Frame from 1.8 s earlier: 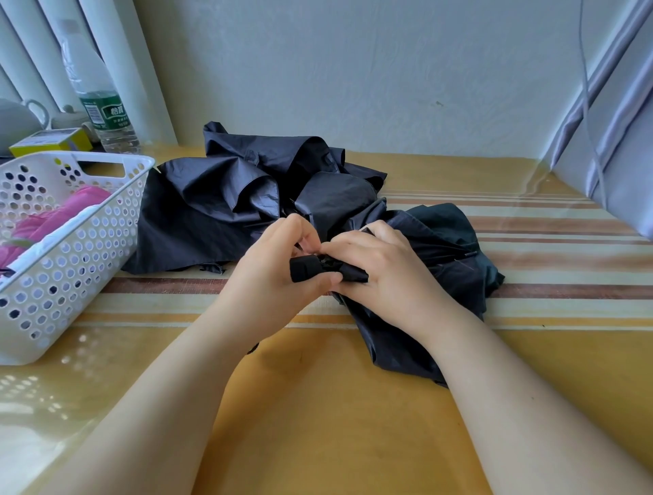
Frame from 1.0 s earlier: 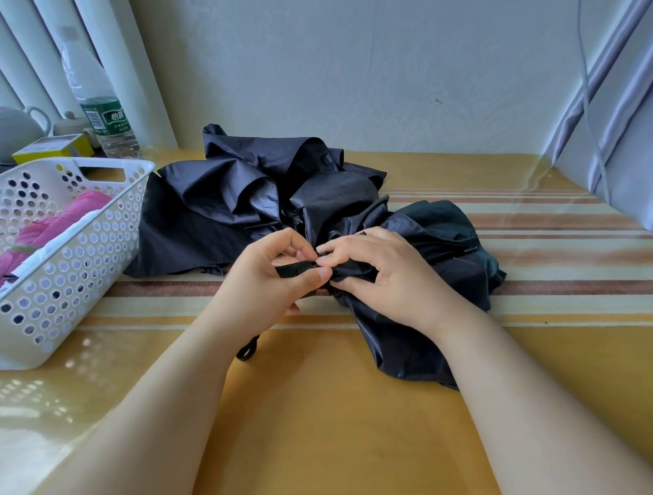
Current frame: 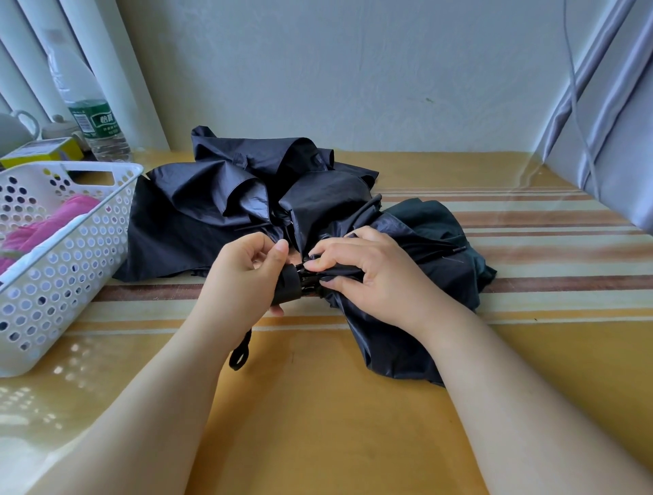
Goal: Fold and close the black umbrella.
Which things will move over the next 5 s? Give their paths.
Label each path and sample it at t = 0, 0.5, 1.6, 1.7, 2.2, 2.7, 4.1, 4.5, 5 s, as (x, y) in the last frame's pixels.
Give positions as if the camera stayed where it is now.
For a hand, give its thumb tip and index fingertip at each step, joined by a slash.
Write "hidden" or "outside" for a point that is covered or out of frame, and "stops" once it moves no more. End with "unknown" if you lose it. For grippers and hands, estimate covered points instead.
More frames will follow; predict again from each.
black folding umbrella with green lining: (386, 250) (383, 251) (366, 247) (367, 233) (355, 183) (325, 185) (364, 164) (358, 157) (321, 175)
left hand: (284, 240)/(285, 265) (286, 242)/(287, 267) (332, 281)/(327, 300) (335, 274)/(329, 289) (363, 262)/(354, 272) (340, 250)/(337, 264) (357, 265)/(349, 273) (367, 268)/(345, 277) (327, 236)/(335, 247)
right hand: (321, 278)/(308, 265) (311, 279)/(304, 267) (320, 301)/(337, 257) (329, 284)/(348, 235) (350, 213)/(422, 162) (362, 189)/(388, 155) (347, 223)/(424, 152) (340, 219)/(417, 146) (334, 193)/(360, 155)

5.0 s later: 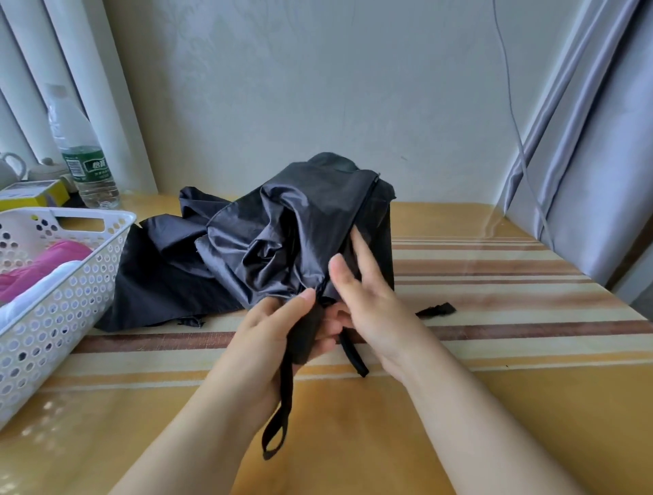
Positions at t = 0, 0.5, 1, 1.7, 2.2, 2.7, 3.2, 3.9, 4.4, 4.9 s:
black folding umbrella with green lining: (311, 235) (298, 216) (296, 244) (301, 249) (308, 251) (306, 227) (295, 226) (301, 223) (278, 226) (278, 220)
left hand: (317, 291)/(323, 300) (288, 266)/(320, 280) (294, 280)/(310, 293) (299, 289)/(314, 294) (306, 295)/(319, 315) (296, 283)/(310, 307) (302, 294)/(316, 299) (297, 290)/(310, 319) (284, 278)/(295, 309) (290, 272)/(298, 305)
right hand: (325, 254)/(345, 217) (372, 248)/(365, 245) (369, 259)/(376, 245) (382, 247)/(395, 211) (391, 246)/(405, 205) (432, 248)/(407, 198) (388, 228)/(378, 224) (388, 246)/(393, 237) (371, 268)/(407, 212) (389, 288)/(420, 231)

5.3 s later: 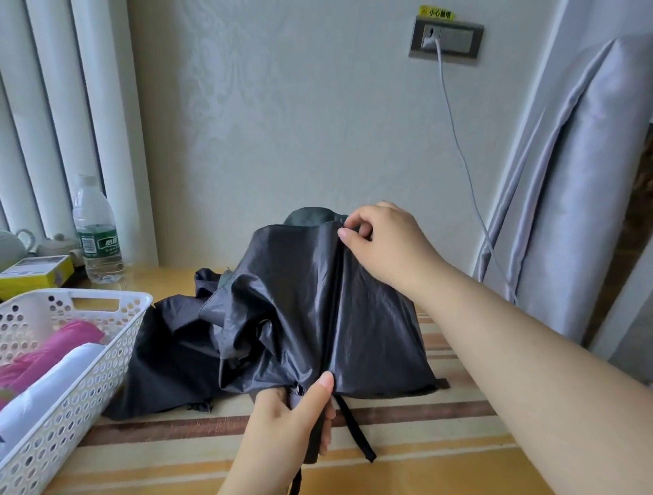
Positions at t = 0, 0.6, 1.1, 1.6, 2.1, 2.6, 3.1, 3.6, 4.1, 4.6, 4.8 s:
black folding umbrella with green lining: (324, 306) (334, 308) (335, 309) (331, 314) (320, 311) (332, 320) (319, 317) (306, 329) (328, 322) (316, 327) (308, 324)
left hand: (331, 372)/(327, 419) (330, 374)/(322, 423) (328, 373)/(322, 425) (323, 369)/(325, 417) (303, 363)/(305, 401) (314, 370)/(313, 408) (313, 366)/(315, 409) (325, 376)/(319, 410) (351, 396)/(349, 401) (345, 400)/(335, 402) (335, 385)/(323, 400)
right hand: (341, 229)/(343, 227) (369, 222)/(375, 237) (368, 226)/(372, 230) (377, 263)/(379, 246) (430, 318)/(409, 327) (423, 335)/(392, 327) (381, 349)/(380, 357) (321, 348)/(354, 341) (325, 351)/(332, 341) (314, 363)/(309, 285) (331, 298)/(328, 297)

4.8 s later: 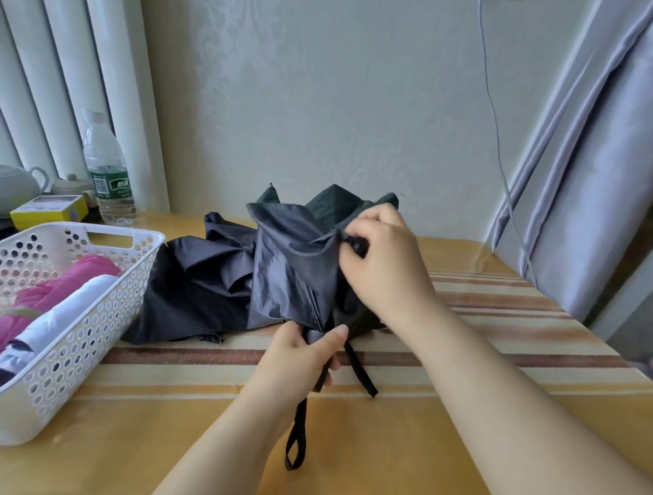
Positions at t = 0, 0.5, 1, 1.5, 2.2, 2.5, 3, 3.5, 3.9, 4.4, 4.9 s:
black folding umbrella with green lining: (318, 265) (318, 261) (318, 253) (328, 244) (319, 245) (318, 246) (314, 247) (320, 252) (322, 246) (341, 247) (338, 244)
left hand: (343, 324)/(330, 338) (319, 308)/(327, 334) (322, 298)/(329, 304) (331, 309)/(319, 312) (312, 302)/(306, 301) (313, 302)/(309, 309) (315, 298)/(315, 311) (313, 300)/(319, 320) (319, 304)/(316, 312) (335, 316)/(328, 319) (338, 314)/(330, 325)
right hand: (343, 241)/(340, 240) (333, 281)/(351, 271) (428, 285)/(427, 234) (409, 268)/(399, 272) (427, 284)/(424, 248) (427, 296)/(424, 249) (396, 294)/(389, 247) (428, 295)/(450, 226) (426, 293)/(448, 252) (397, 159)/(403, 176) (412, 158)/(396, 142)

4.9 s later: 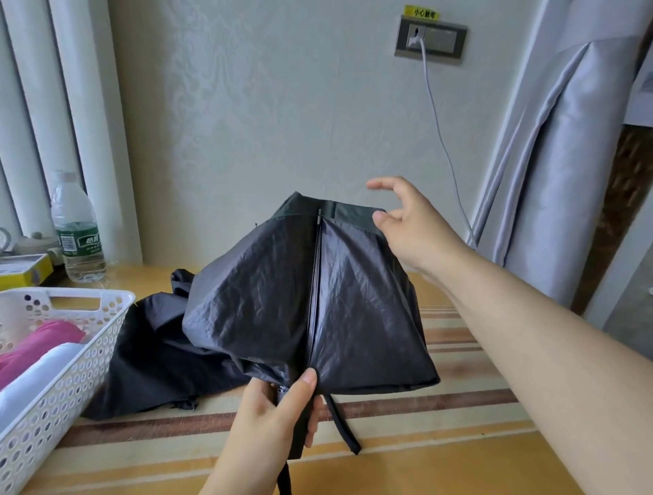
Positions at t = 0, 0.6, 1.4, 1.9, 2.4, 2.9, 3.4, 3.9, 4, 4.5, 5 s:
black folding umbrella with green lining: (311, 298) (310, 291) (307, 302) (290, 297) (279, 300) (289, 306) (298, 304) (289, 297) (290, 296) (300, 300) (307, 295)
left hand: (314, 372)/(306, 382) (309, 366)/(302, 387) (308, 364)/(300, 394) (292, 356)/(292, 371) (301, 364)/(292, 379) (297, 364)/(290, 374) (285, 352)/(288, 373) (278, 354)/(279, 373) (278, 355)/(278, 372) (288, 356)/(285, 373) (293, 358)/(291, 376)
right hand: (375, 212)/(359, 198) (360, 216)/(361, 232) (361, 241)/(371, 275) (370, 260)/(387, 234) (276, 315)/(287, 256) (356, 300)/(348, 297) (395, 336)/(397, 320) (382, 329)/(376, 318) (382, 332)/(377, 303) (418, 310)/(406, 333) (435, 301)/(430, 331)

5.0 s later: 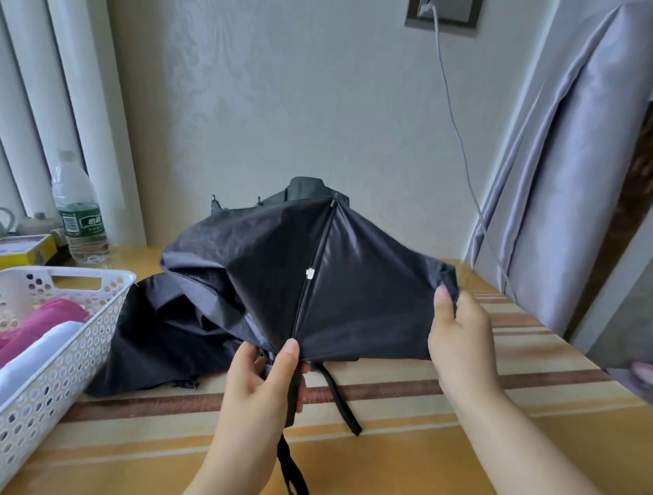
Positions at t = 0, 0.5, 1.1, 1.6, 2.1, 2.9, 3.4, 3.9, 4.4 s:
black folding umbrella with green lining: (308, 276) (322, 280) (326, 280) (328, 287) (326, 290) (286, 276) (275, 279) (281, 281) (290, 268)
left hand: (293, 338)/(291, 356) (308, 354)/(305, 358) (312, 354)/(307, 348) (316, 358)/(304, 363) (327, 367)/(310, 362) (294, 337)/(294, 359) (285, 335)/(296, 349) (293, 334)/(299, 353) (324, 354)/(302, 367)
right hand: (441, 283)/(435, 313) (417, 200)/(415, 201) (364, 179)/(385, 212) (354, 270)/(339, 247) (346, 315)/(324, 304) (413, 254)/(419, 228) (406, 251)/(404, 285) (410, 268)/(415, 284) (293, 306)/(313, 278)

